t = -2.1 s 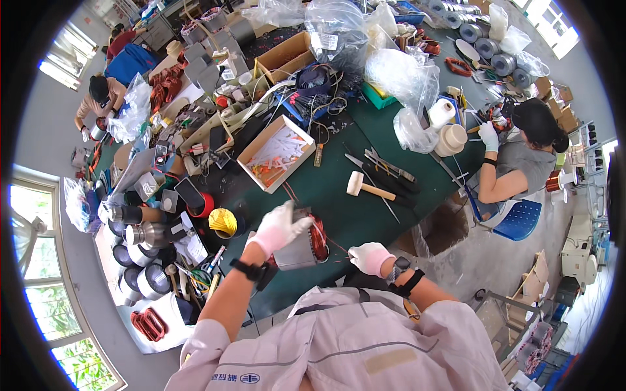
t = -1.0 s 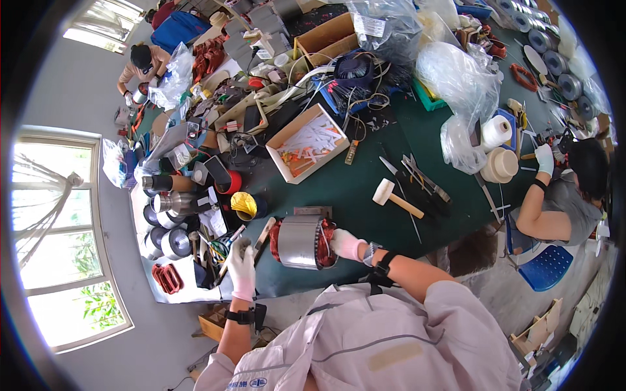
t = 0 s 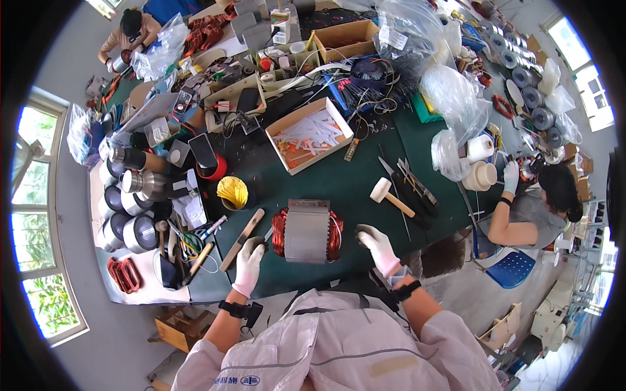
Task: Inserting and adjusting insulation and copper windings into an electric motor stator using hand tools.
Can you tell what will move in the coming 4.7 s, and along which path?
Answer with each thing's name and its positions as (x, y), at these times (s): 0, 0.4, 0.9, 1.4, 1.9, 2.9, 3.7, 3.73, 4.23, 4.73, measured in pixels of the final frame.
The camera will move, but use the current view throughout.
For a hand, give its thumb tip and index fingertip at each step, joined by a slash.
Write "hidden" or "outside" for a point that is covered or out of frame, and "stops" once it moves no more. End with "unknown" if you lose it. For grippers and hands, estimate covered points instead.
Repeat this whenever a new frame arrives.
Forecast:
motor stator with copper windings: (307, 235) (308, 232) (371, 240) (374, 237) (384, 230) (371, 240) (321, 249) (326, 247) (328, 248) (307, 255)
metal roller stand: (309, 204) (309, 204) (309, 204) (312, 222) (239, 284) (203, 278) stops
hammer with black and cream handle: hidden hidden hidden hidden (151, 248) (151, 248) (151, 248) (151, 248) (151, 248) (137, 248)
left hand: (261, 246)/(265, 240) (280, 231)/(286, 227) (350, 239)/(353, 238) (311, 251)/(311, 240) (277, 293)/(259, 291) (354, 252)/(356, 243) (286, 263)/(286, 255) (277, 258)/(277, 251) (179, 245)/(175, 242) (160, 250)/(156, 248)
right hand: (357, 235)/(352, 226) (334, 228)/(324, 230) (391, 222)/(383, 231) (398, 216)/(396, 219) (410, 207)/(402, 206) (398, 219)/(393, 223) (338, 227)/(343, 232) (342, 224)/(348, 230) (356, 227)/(362, 220) (342, 243)/(343, 234)

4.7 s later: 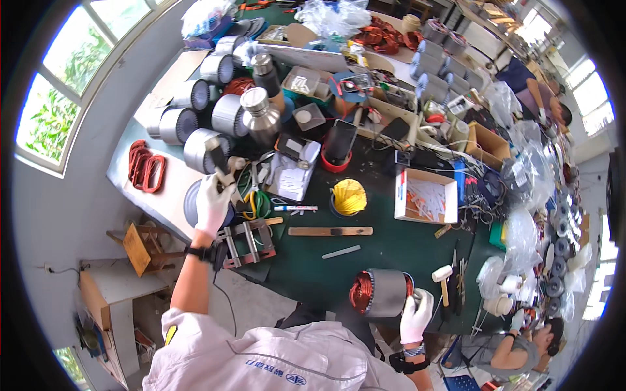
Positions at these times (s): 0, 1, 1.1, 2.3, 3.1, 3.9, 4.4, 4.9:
motor stator with copper windings: (381, 293) (379, 294) (378, 294) (380, 294) (378, 294) (383, 260) (381, 255) (370, 281)
hammer with black and cream handle: (221, 170) (424, 296) (423, 294) (413, 286) (431, 282) (417, 260) (427, 254) (418, 255)
left hand: (233, 188)/(227, 183) (363, 298)/(354, 299) (362, 300)/(353, 300) (363, 302)/(354, 300) (361, 305)/(351, 301) (365, 271)/(366, 262) (364, 266)/(364, 257) (353, 291)/(348, 295)
right hand: (410, 299)/(415, 292) (402, 335)/(416, 326) (401, 334)/(415, 326) (402, 324)/(410, 321) (409, 320)/(418, 319) (398, 291)/(408, 288) (400, 282)/(413, 276) (397, 289)/(409, 281)

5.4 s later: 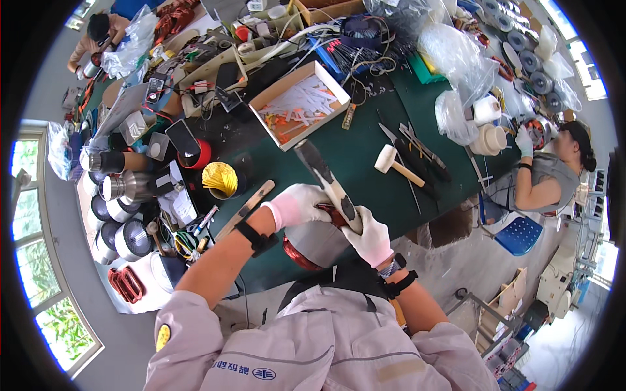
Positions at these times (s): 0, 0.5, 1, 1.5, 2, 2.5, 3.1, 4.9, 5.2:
motor stator with copper windings: (316, 239) (317, 242) (312, 225) (295, 209) (285, 198) (273, 192) (297, 187) (332, 218) (332, 218)
hammer with black and cream handle: (330, 186) (325, 185) (336, 166) (331, 176) (312, 156) (303, 170) (370, 173) (363, 180) (367, 183)
left hand: (327, 216)/(334, 201) (328, 224)/(327, 218) (292, 213)/(289, 199) (266, 223)/(277, 217) (247, 202)/(261, 204) (238, 197)/(251, 189) (311, 232)/(316, 229) (323, 240)/(317, 236) (322, 236)/(317, 233)
right hand: (344, 226)/(356, 207) (338, 229)/(352, 212) (343, 213)/(354, 196) (342, 217)/(353, 200) (331, 201)/(339, 192) (330, 202)/(337, 193) (370, 214)/(375, 203) (382, 233)/(389, 220) (381, 232)/(390, 222)

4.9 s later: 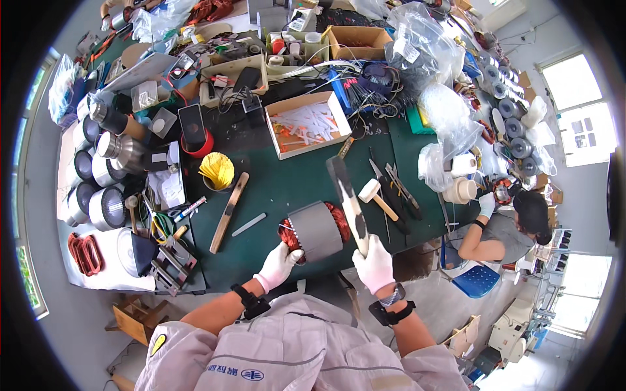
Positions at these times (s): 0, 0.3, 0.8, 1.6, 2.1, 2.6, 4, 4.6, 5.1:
motor stator with copper windings: (315, 232) (315, 231) (310, 222) (303, 204) (309, 232) (301, 220) (303, 232) (291, 222) (282, 207)
hammer with black and cream handle: (349, 202) (352, 206) (343, 203) (343, 179) (360, 197) (333, 197) (342, 187) (320, 189) (319, 188)
left hand: (301, 251)/(295, 247) (301, 247)/(296, 244) (292, 231)/(291, 225) (282, 222)/(287, 217) (286, 247)/(296, 252) (276, 225)/(282, 222) (270, 234)/(283, 234) (261, 228)/(266, 223) (248, 209)/(259, 205)
right hand: (358, 251)/(366, 241) (357, 251)/(366, 243) (353, 249)/(363, 242) (335, 218)/(339, 212) (356, 245)/(365, 230) (344, 240)/(352, 233) (348, 232)/(357, 215) (333, 231)/(341, 219) (333, 228)/(341, 221)

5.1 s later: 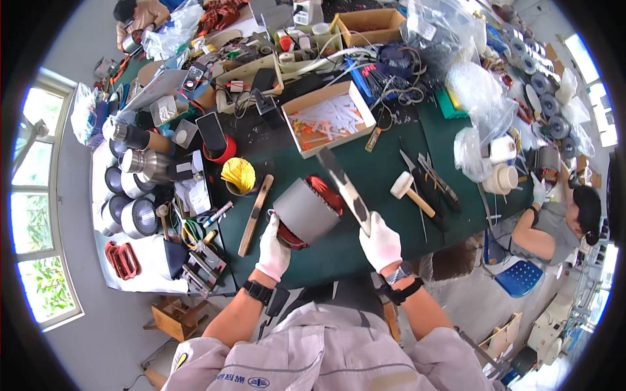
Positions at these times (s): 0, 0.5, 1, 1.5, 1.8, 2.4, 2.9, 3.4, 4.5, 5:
motor stator with copper windings: (306, 211) (304, 217) (341, 241) (345, 236) (351, 236) (366, 229) (370, 232) (362, 234) (369, 214) (372, 215)
hammer with black and cream handle: (345, 189) (389, 193) stops
dark blue cloth: (176, 257) (176, 257) (176, 257) (176, 257) (164, 261) (170, 258) (179, 252) (184, 256) (293, 252) (307, 237)
round grey turntable base: (160, 257) (160, 257) (160, 257) (160, 257) (160, 257) (171, 268) (183, 259) (189, 256) (305, 255) (323, 250)
left hand: (272, 215)/(284, 210) (276, 227)/(287, 221) (307, 228)/(321, 239) (258, 232)/(262, 230) (187, 266)/(183, 263) (163, 263)/(161, 259) (171, 256)/(165, 260) (172, 258)/(174, 256) (281, 248)/(279, 234) (311, 249)/(301, 231)
right hand: (362, 230)/(370, 223) (360, 213)/(367, 201) (355, 241)/(364, 243) (341, 256)/(349, 242) (354, 250)/(365, 246) (363, 232)/(376, 229) (363, 232)/(378, 229) (352, 237)/(366, 236) (363, 245)/(373, 236) (363, 243)/(374, 237)

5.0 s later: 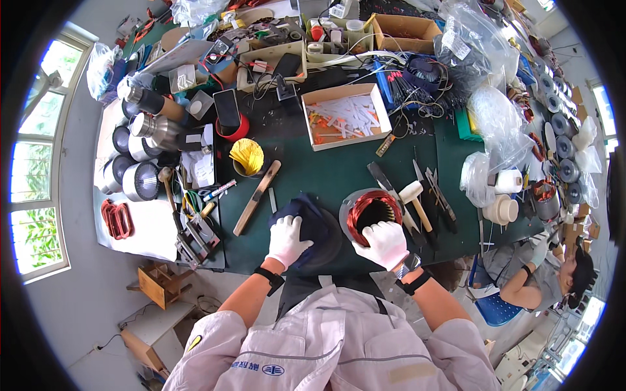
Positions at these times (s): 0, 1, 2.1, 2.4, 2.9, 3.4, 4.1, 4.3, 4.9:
motor stator with copper windings: (372, 217) (366, 219) (377, 226) (383, 239) (368, 260) (307, 247) (305, 244) (308, 236) (324, 215)
dark blue cloth: (304, 225) (294, 224) (319, 236) (309, 238) stops
round grey turntable base: (317, 238) (317, 238) (317, 238) (317, 238) (317, 238) (307, 246) (297, 254) (299, 250) hidden
left hand: (306, 237)/(299, 218) (285, 238)/(287, 231) (331, 232)/(327, 218) (363, 234)/(347, 216) (353, 252)/(348, 239) (297, 240)/(289, 229) (291, 254)/(289, 249) (293, 246)/(292, 244) (316, 229)/(314, 212)
right hand: (357, 242)/(370, 238) (361, 241)/(372, 238) (350, 251)/(364, 247) (381, 247)/(394, 241) (384, 264)/(396, 256) (336, 245)/(349, 235) (330, 248)/(344, 241) (333, 238)/(347, 232) (380, 228)/(392, 216)

